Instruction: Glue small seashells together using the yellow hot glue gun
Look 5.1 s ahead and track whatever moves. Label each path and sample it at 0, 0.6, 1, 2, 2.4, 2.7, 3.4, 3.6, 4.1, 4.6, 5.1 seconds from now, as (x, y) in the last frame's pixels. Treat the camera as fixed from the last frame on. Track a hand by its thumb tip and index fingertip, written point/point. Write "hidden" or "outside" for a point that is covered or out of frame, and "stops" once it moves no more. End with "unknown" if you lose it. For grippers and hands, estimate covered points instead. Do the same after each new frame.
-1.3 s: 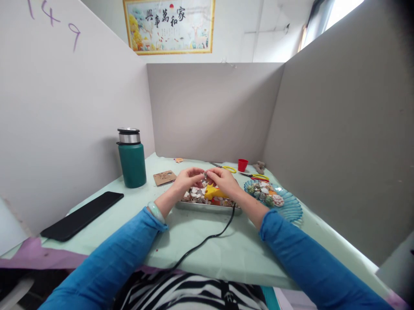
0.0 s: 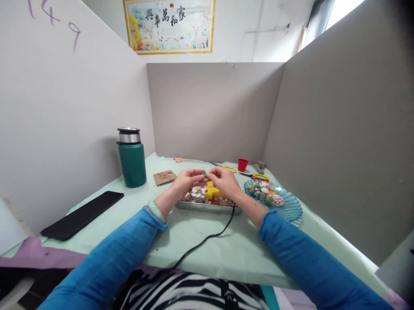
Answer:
yellow hot glue gun: (213, 190) (213, 190) (213, 190) (213, 190) (213, 190) (213, 190) (213, 190) (213, 190) (213, 190) (213, 190) (217, 173)
left hand: (206, 177)/(205, 173) (208, 177)/(207, 174) (207, 179)/(208, 173) (203, 175)/(201, 172) (206, 177)/(205, 174) (207, 180)/(207, 175) (207, 178)/(208, 174) (207, 179)/(209, 175) (208, 178)/(208, 175) (202, 175)/(199, 172) (198, 171)/(193, 167)
right hand: (208, 175)/(209, 178) (208, 177)/(208, 180) (208, 177)/(207, 179) (211, 179)/(211, 176) (209, 181)/(211, 182) (210, 179)/(211, 183) (211, 179)/(212, 183) (211, 180)/(211, 183) (209, 180)/(210, 183) (217, 200)/(218, 189) (219, 175)/(219, 167)

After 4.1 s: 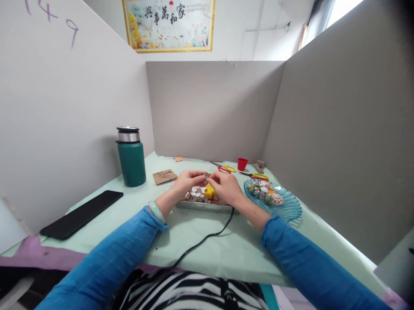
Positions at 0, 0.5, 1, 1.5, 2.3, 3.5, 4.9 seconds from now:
yellow hot glue gun: (210, 190) (212, 190) (217, 172) (219, 170) (222, 167) stops
small speckled seashell: (206, 176) (200, 173) (197, 169) (205, 175) (207, 176) stops
left hand: (208, 177)/(208, 174) (202, 175)/(199, 172) (198, 170)/(193, 166) (206, 177)/(204, 173) (209, 179)/(205, 176) (208, 179)/(207, 179) (209, 181)/(208, 181)
right hand: (209, 179)/(210, 183) (217, 199)/(218, 188) (219, 175)/(219, 167) unknown

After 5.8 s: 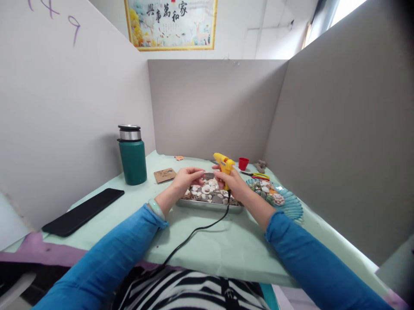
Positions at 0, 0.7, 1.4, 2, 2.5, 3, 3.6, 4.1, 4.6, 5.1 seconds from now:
yellow hot glue gun: (225, 165) (216, 179) stops
small speckled seashell: (204, 172) (199, 167) stops
left hand: (206, 173)/(205, 173) (198, 167)/(198, 166) stops
right hand: (215, 171)/(215, 169) (217, 185)/(217, 185) (217, 188)/(216, 186) (218, 185)/(217, 184) (218, 186)/(216, 184) stops

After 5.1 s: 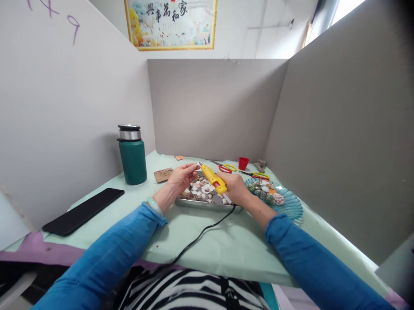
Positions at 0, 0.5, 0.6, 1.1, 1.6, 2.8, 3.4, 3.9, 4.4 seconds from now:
yellow hot glue gun: (215, 179) (215, 179) (214, 179) (214, 180) (214, 180) (214, 176) (201, 192) stops
right hand: (217, 186)/(214, 182) (217, 186)/(214, 182) (217, 186)/(214, 182) (217, 186)/(213, 182) (217, 186)/(214, 182) (219, 185)/(217, 181) (211, 183)/(205, 183) (216, 199)/(208, 199) (218, 168)/(215, 172)

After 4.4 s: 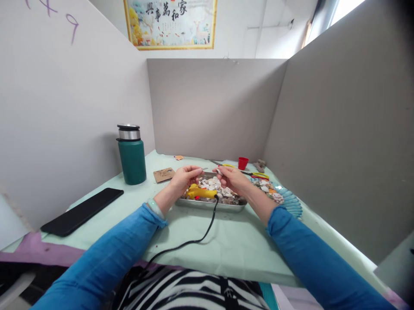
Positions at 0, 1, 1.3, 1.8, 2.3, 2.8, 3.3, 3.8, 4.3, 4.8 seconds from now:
left hand: (203, 171)/(201, 171) (206, 173)/(204, 174) (207, 174)/(205, 175) (207, 174)/(205, 175) (207, 174)/(204, 176) (206, 173)/(204, 174) (204, 172)/(205, 172) (206, 173)/(206, 173) (209, 178)/(208, 170) (209, 177)/(209, 172)
right hand: (218, 168)/(215, 172) (212, 170)/(213, 172) (211, 170)/(211, 172) (210, 173)/(210, 173) stops

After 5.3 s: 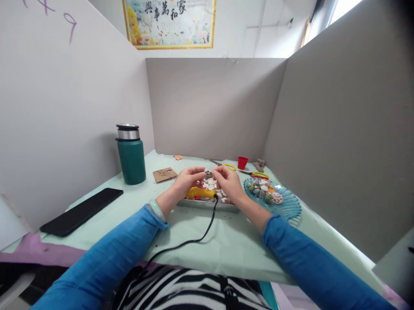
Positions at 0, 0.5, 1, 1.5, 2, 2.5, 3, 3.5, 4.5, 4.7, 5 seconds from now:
small white seashell: (213, 172) (209, 174) (211, 173) (209, 175) (211, 174) (210, 173) (210, 173) (210, 173) (210, 174) (211, 174) (241, 173)
right hand: (213, 171)/(215, 175) (213, 175)/(210, 176) (213, 174)/(214, 177) (211, 176)/(211, 175) (214, 174)/(213, 174) (213, 174)/(213, 177) (214, 174)/(214, 178) (214, 174)/(214, 179) (214, 174)/(212, 176) (214, 174)/(213, 177) (242, 175)/(243, 177)

